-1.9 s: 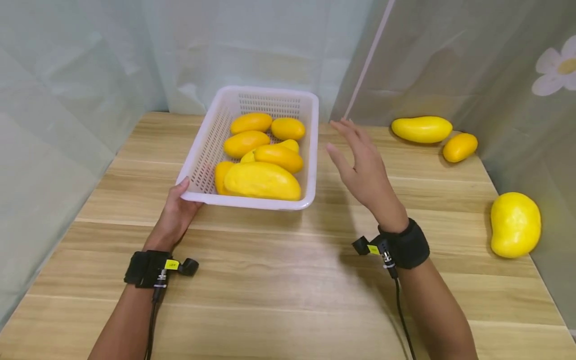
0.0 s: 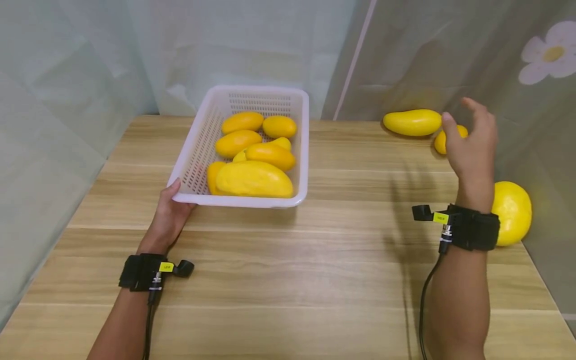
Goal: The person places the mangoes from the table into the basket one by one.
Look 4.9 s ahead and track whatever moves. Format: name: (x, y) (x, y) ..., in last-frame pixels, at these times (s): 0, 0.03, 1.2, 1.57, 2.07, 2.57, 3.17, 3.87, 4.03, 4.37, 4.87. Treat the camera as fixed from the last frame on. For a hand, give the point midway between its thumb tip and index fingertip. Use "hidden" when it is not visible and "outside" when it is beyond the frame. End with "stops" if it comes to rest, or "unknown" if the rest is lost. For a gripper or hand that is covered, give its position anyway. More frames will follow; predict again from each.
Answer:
large plump yellow mango: (511, 211) (511, 211) (511, 211) (511, 211) (508, 213) (494, 202) (487, 204) (498, 195) (499, 191) (502, 182) (505, 172)

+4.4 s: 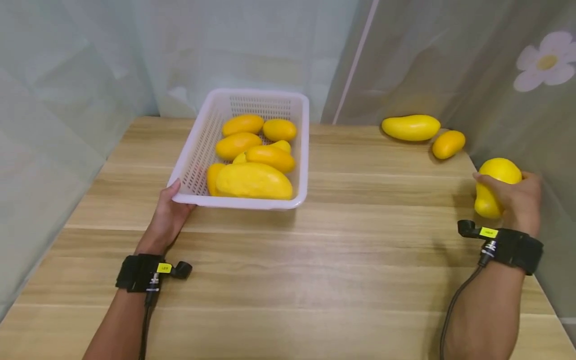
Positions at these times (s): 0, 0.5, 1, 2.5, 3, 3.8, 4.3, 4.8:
large plump yellow mango: (496, 186) (498, 177) (500, 165) (478, 157) (476, 153) (444, 149) (433, 149) (429, 148)
right hand: (492, 173) (494, 163) (496, 152) (468, 143) (468, 138) (434, 134) (423, 135) (419, 133)

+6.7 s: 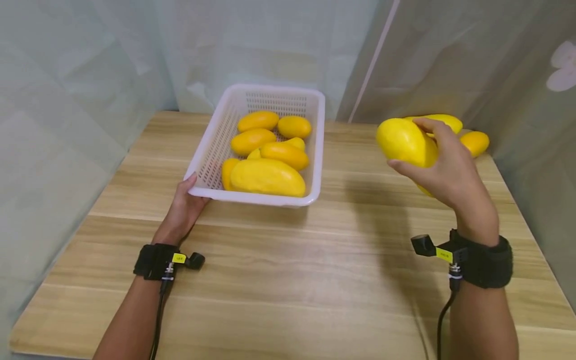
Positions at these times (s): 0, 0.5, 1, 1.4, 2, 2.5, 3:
large plump yellow mango: (408, 148) (393, 145) (380, 145) (369, 147) (340, 148) (321, 150) (300, 151)
right hand: (395, 141) (382, 141) (369, 142) (359, 145) (331, 148) (311, 152) (289, 152)

